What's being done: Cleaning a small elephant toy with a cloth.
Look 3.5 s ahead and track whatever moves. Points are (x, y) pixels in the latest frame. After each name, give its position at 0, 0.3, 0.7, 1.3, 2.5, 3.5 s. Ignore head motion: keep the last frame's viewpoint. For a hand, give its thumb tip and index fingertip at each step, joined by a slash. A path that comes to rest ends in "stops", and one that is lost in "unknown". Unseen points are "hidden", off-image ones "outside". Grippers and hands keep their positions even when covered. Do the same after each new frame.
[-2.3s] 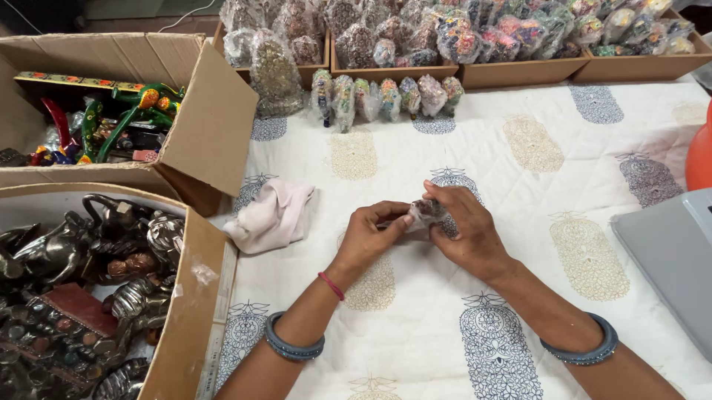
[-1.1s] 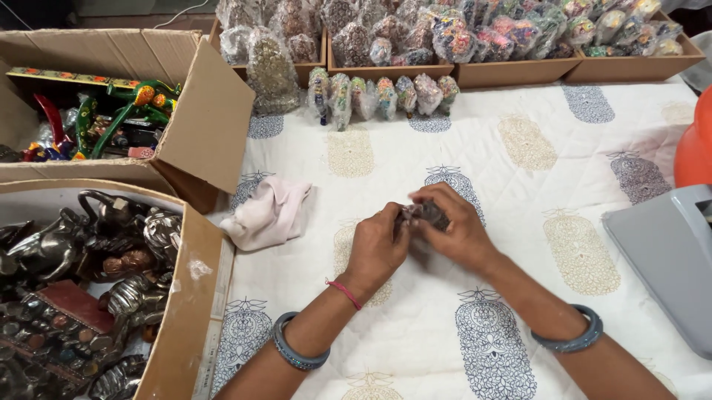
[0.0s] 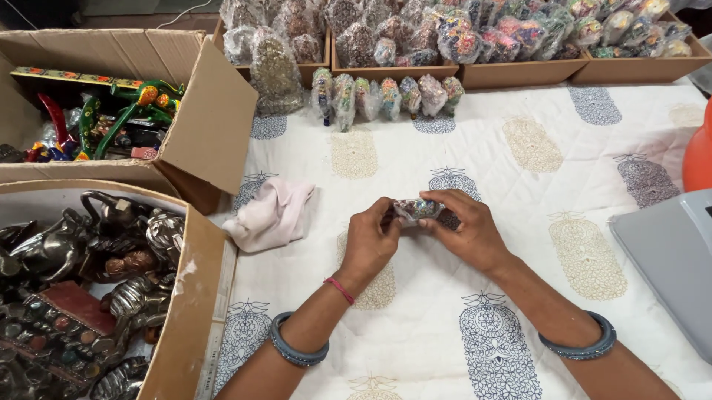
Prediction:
small figurine in clear plastic wrap: (421, 211) (418, 212) (400, 203) (407, 204) (462, 151) (465, 95)
left hand: (400, 219)/(400, 212) (409, 222)/(404, 198) (397, 211)/(391, 205) (405, 222)/(395, 203) (403, 227)/(408, 215) (402, 227)/(408, 222)
right hand: (420, 227)/(419, 196) (421, 228)/(419, 196) (431, 215)/(433, 182) (413, 229)/(412, 189) (474, 168)/(480, 141) (462, 115)/(484, 74)

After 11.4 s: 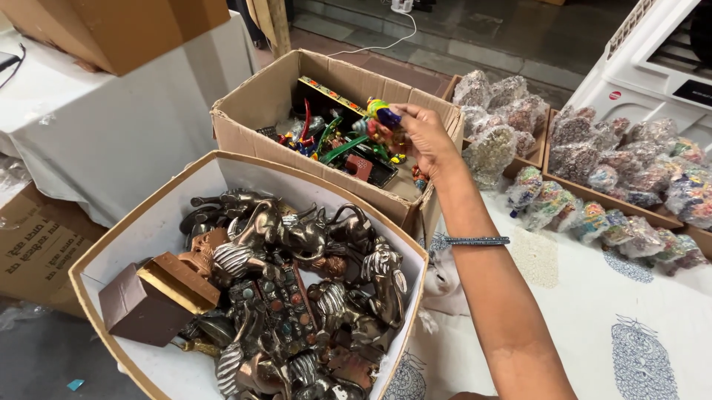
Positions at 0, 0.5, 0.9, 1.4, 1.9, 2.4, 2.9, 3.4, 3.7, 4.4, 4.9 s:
small painted elephant toy: (384, 116) (389, 118) (415, 152) (545, 332) (567, 350) (567, 350) (587, 349) (609, 348) (608, 356) (608, 364) (605, 365)
pale pink cloth: (444, 283) (444, 283) (444, 283) (444, 283) (440, 298) (691, 347) (617, 356) (668, 360) (707, 368) (710, 373) (626, 393)
right hand: (391, 112)/(381, 110) (403, 107)/(394, 111) (437, 154)/(443, 134) (555, 331)/(564, 316) (463, 324)/(458, 300) (678, 355)/(687, 344) (620, 386)/(638, 336) (658, 372)/(670, 350) (689, 370)/(704, 356) (678, 367)/(674, 350) (616, 397)/(642, 376)

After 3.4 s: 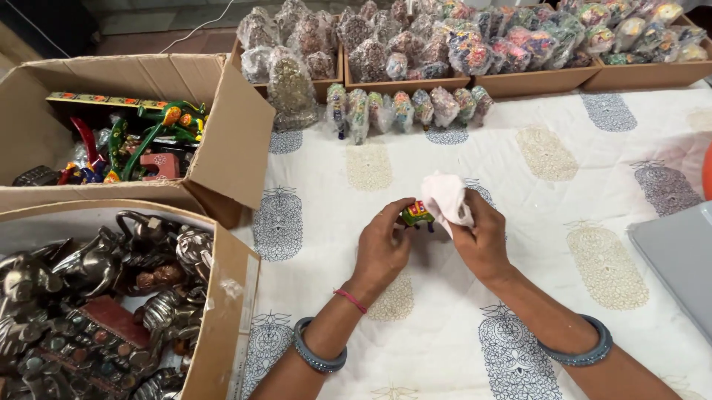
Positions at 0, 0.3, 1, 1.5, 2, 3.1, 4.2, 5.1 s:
small painted elephant toy: (417, 212) (420, 219) (425, 225) (424, 227) (422, 228) (410, 213) (413, 209) (401, 215)
pale pink cloth: (447, 200) (470, 191) (481, 192) (422, 245) (439, 215) (444, 218) (483, 199) (427, 223)
left hand: (408, 231)/(411, 201) (402, 233)/(407, 204) (402, 238)/(413, 210) (413, 252)/(410, 196) (404, 236)/(413, 214) (395, 229)/(401, 200) (410, 229)/(406, 203) (415, 234)/(408, 214)
right hand: (444, 213)/(445, 191) (460, 199)/(465, 182) (459, 200)/(457, 188) (419, 253)/(424, 225) (441, 227)/(439, 210) (433, 225)/(444, 203) (464, 208)/(462, 193) (428, 231)/(425, 195)

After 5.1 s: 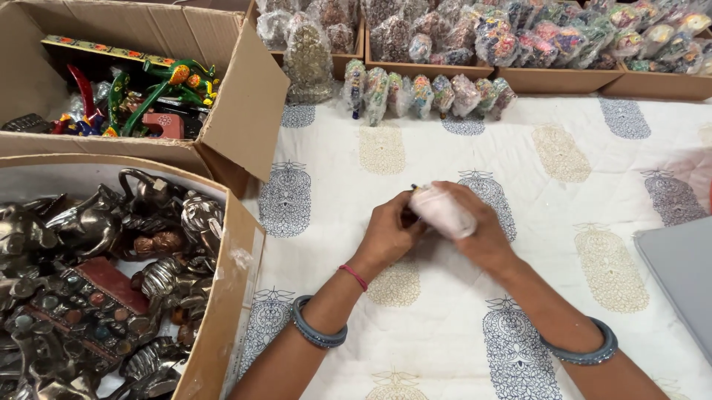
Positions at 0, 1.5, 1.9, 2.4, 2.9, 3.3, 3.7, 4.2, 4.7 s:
small painted elephant toy: (414, 202) (434, 215) (439, 219) (429, 207) (420, 196) (423, 199) (435, 205) (413, 202) (431, 204)
pale pink cloth: (443, 211) (461, 216) (472, 208) (439, 229) (425, 225) (452, 217) (468, 205) (444, 214) (478, 195)
left hand: (430, 222)/(423, 202) (435, 236)/(436, 180) (445, 235)/(432, 180) (435, 239)/(436, 217) (417, 225)/(422, 210) (421, 220)/(422, 197) (434, 221)/(425, 192) (420, 215)/(409, 199) (428, 219)/(417, 195)
right hand: (443, 220)/(444, 183) (466, 210)/(459, 178) (470, 204)/(467, 181) (433, 227)/(447, 201) (434, 241)/(414, 210) (448, 229)/(443, 205) (447, 211)/(448, 201) (434, 217)/(445, 180) (456, 205)/(455, 187)

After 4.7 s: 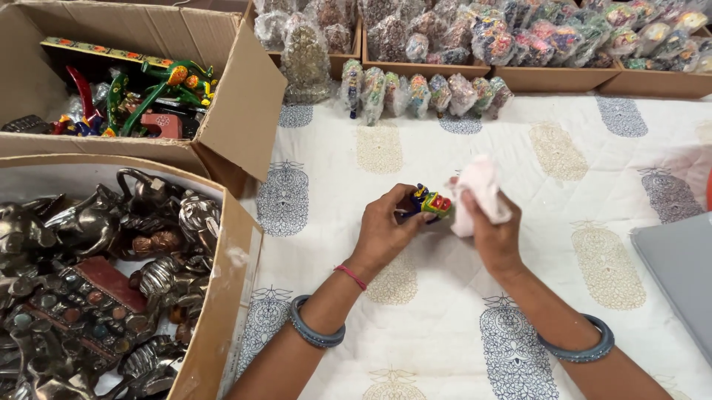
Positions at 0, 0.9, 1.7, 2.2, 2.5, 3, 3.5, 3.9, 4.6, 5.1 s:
small painted elephant toy: (432, 202) (431, 214) (425, 208) (428, 212) (414, 208) (421, 202) (414, 199) (402, 194) (406, 190) (408, 188)
pale pink cloth: (478, 193) (452, 201) (462, 195) (438, 198) (437, 208) (456, 192) (432, 222) (435, 206) (421, 207) (464, 196)
left hand: (429, 218)/(418, 193) (444, 234)/(418, 182) (436, 223)/(415, 186) (436, 225)/(422, 189) (428, 220)/(412, 200) (410, 194)/(402, 210) (403, 187)/(399, 208) (403, 186)/(407, 200) (399, 182)/(404, 202) (388, 178)/(397, 193)
right hand: (457, 203)/(456, 185) (444, 207)/(445, 196) (455, 198)/(464, 169) (446, 211)/(438, 189) (453, 224)/(431, 200) (451, 211)/(448, 184) (425, 241)/(430, 217) (436, 218)/(433, 185) (425, 234)/(417, 190) (452, 211)/(450, 194)

